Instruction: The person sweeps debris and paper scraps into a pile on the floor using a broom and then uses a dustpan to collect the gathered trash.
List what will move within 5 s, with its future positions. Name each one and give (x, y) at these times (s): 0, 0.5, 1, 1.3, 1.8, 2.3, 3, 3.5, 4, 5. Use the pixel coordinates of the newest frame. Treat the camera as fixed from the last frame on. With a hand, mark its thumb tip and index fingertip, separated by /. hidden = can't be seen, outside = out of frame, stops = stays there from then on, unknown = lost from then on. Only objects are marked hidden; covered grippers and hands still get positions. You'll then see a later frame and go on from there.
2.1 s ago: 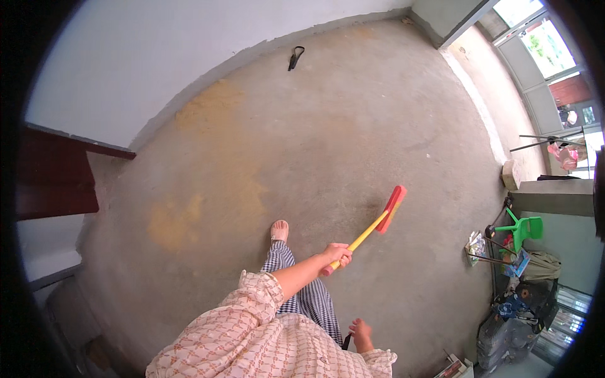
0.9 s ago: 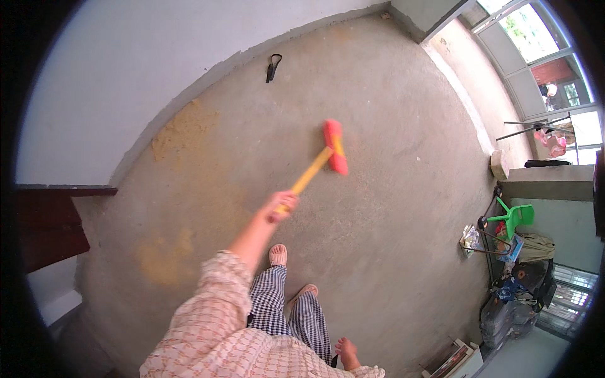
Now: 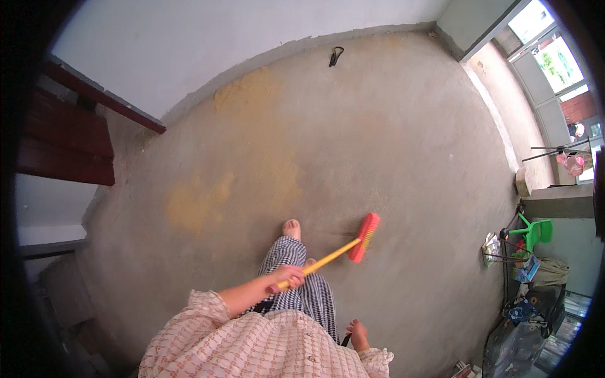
red broom with yellow handle: (337, 252) (242, 159) (265, 253) (208, 176) (292, 264) (224, 171) (228, 268) (206, 229) (203, 307) (169, 296)
left hand: (302, 276)/(308, 273) (231, 206)/(230, 193) (228, 273)/(235, 269) (192, 218)/(194, 209) (259, 291)/(260, 291) (206, 198)/(207, 195) (195, 276)/(197, 274) (177, 264)/(181, 254) (180, 302)/(179, 302) (147, 288)/(150, 288)
right hand: (356, 320)/(352, 321) (329, 329)/(327, 329) (301, 328)/(299, 329) (299, 333)/(297, 334) (302, 340)/(301, 340) (279, 351)/(277, 350) (252, 345)/(252, 343) (233, 352)/(232, 350) (217, 359)/(217, 357) (172, 339)/(172, 337)

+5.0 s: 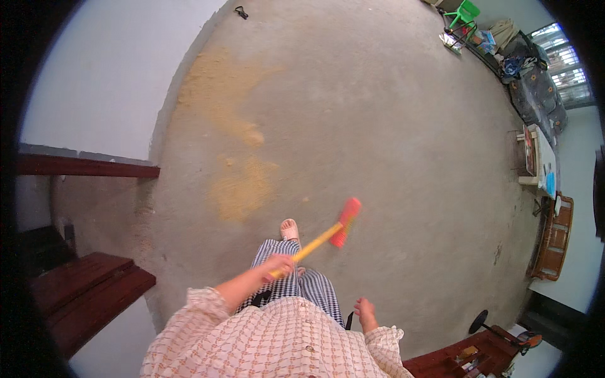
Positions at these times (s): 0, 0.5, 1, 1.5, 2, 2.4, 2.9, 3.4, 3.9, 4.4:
red broom with yellow handle: (321, 239) (246, 181) (322, 305) (212, 195) (266, 289) (202, 237) (235, 284) (171, 239) (182, 243) (151, 210)
left hand: (292, 266)/(296, 262) (236, 243)/(235, 233) (296, 319)/(300, 316) (199, 237)/(201, 231) (232, 314)/(240, 306) (178, 265)/(182, 260) (205, 318)/(209, 306) (152, 263)/(155, 259) (157, 283)/(162, 270) (140, 237)/(141, 236)
right hand: (361, 298)/(358, 300) (341, 325)/(338, 326) (331, 343)/(328, 343) (301, 339)/(298, 340) (284, 342)/(282, 342) (277, 343)/(274, 344) (265, 356)/(263, 357) (247, 347)/(245, 347) (229, 337)/(229, 337) (230, 335)/(231, 335)

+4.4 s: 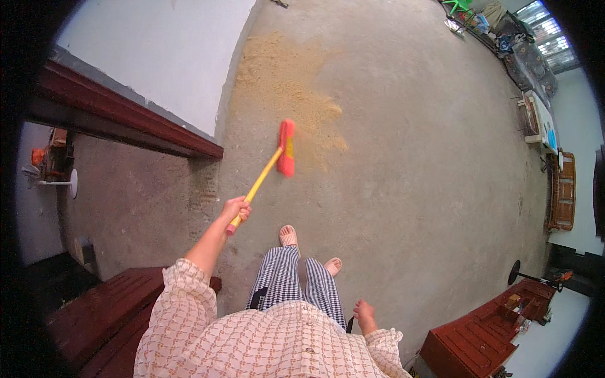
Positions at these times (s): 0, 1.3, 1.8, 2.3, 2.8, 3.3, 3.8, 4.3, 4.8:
red broom with yellow handle: (268, 168) (316, 176) (277, 150) (354, 165) (282, 108) (350, 144) (291, 92) (349, 145) (280, 116)
left hand: (249, 205)/(249, 204) (281, 226)/(284, 218) (259, 184)/(258, 186) (320, 208)/(324, 199) (262, 141)/(263, 142) (320, 181)/(322, 176) (277, 118)/(277, 119) (317, 186)/(321, 178) (255, 151)/(256, 147)
right hand: (359, 301)/(356, 303) (369, 248)/(365, 252) (377, 259)/(373, 262) (374, 264)/(369, 268) (366, 256)/(362, 260) (362, 257)/(357, 262) (360, 264)/(356, 267) (359, 259)/(354, 263) (361, 258)/(357, 262)

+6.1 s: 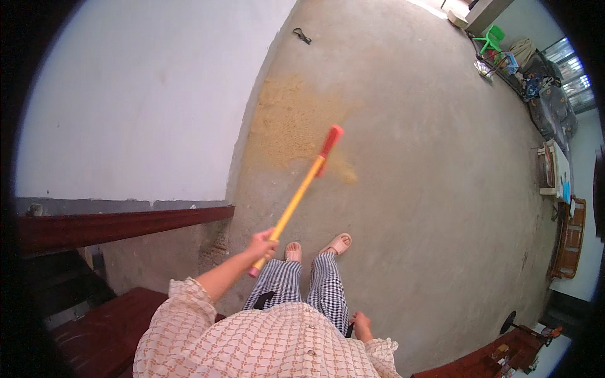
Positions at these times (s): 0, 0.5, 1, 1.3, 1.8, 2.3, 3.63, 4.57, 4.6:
red broom with yellow handle: (304, 186) (338, 199) (338, 166) (385, 207) (299, 141) (390, 209) (300, 152) (387, 152) (376, 145)
left hand: (277, 244)/(276, 228) (310, 227)/(309, 228) (326, 221)/(322, 211) (361, 230)/(362, 229) (298, 197)/(290, 186) (373, 229)/(374, 228) (297, 195)/(297, 195) (367, 170)/(365, 171) (356, 165)/(354, 166)
right hand: (357, 313)/(353, 315) (392, 284)/(389, 286) (394, 280)/(390, 284) (397, 279)/(392, 283) (388, 271)/(385, 275) (395, 275)/(391, 279) (406, 266)/(401, 270) (426, 247)/(422, 251) (427, 243)/(423, 247)

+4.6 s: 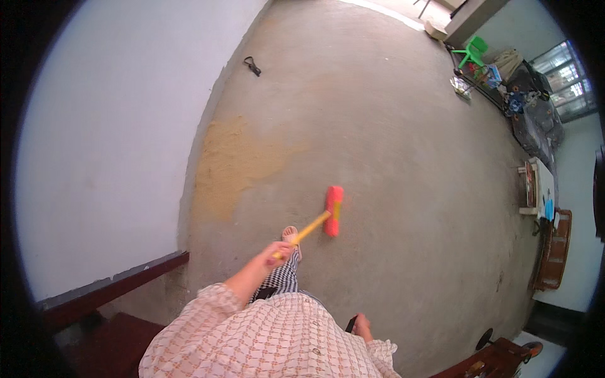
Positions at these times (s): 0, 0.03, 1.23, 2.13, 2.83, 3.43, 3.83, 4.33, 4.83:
red broom with yellow handle: (314, 225) (302, 217) (274, 154) (321, 126) (278, 90) (224, 109) (245, 72) (215, 108) (231, 120)
left hand: (290, 246)/(288, 248) (278, 241)/(276, 243) (261, 190)/(262, 192) (315, 153)/(314, 151) (276, 125)/(276, 123) (234, 130)/(234, 132) (246, 97)/(249, 97) (234, 130)/(233, 131) (232, 148)/(232, 150)
right hand: (358, 313)/(354, 316) (359, 310)/(355, 312) (389, 222)/(387, 226) (385, 215)/(384, 220) (372, 208)/(370, 214) (367, 203)/(365, 209) (374, 203)/(372, 207) (359, 194)/(358, 199) (363, 188)/(363, 193)

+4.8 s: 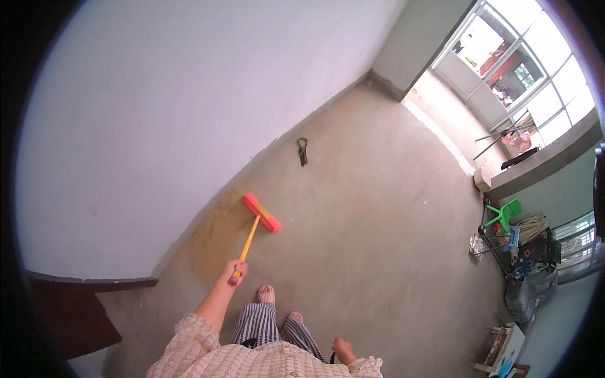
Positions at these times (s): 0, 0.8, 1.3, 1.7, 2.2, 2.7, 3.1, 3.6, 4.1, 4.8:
red broom with yellow handle: (252, 232) (182, 328) (188, 293) (174, 323) (191, 282) (187, 327) (207, 280) (212, 295) (220, 342) (219, 324)
left hand: (241, 261)/(241, 262) (213, 353)/(213, 358) (229, 327)/(231, 330) (208, 367)/(208, 371) (225, 317)/(226, 321) (218, 346)/(218, 352) (226, 297)/(222, 305) (224, 327)/(220, 335) (225, 330)/(222, 333) (234, 336)/(232, 338)
right hand: (335, 340)/(333, 343) (349, 330)/(349, 324) (344, 332)/(344, 332) (329, 327)/(327, 331) (343, 339)/(341, 342) (335, 333)/(333, 337) (350, 346)/(349, 347) (343, 326)/(340, 330) (358, 343)/(357, 345) (343, 334)/(344, 336)

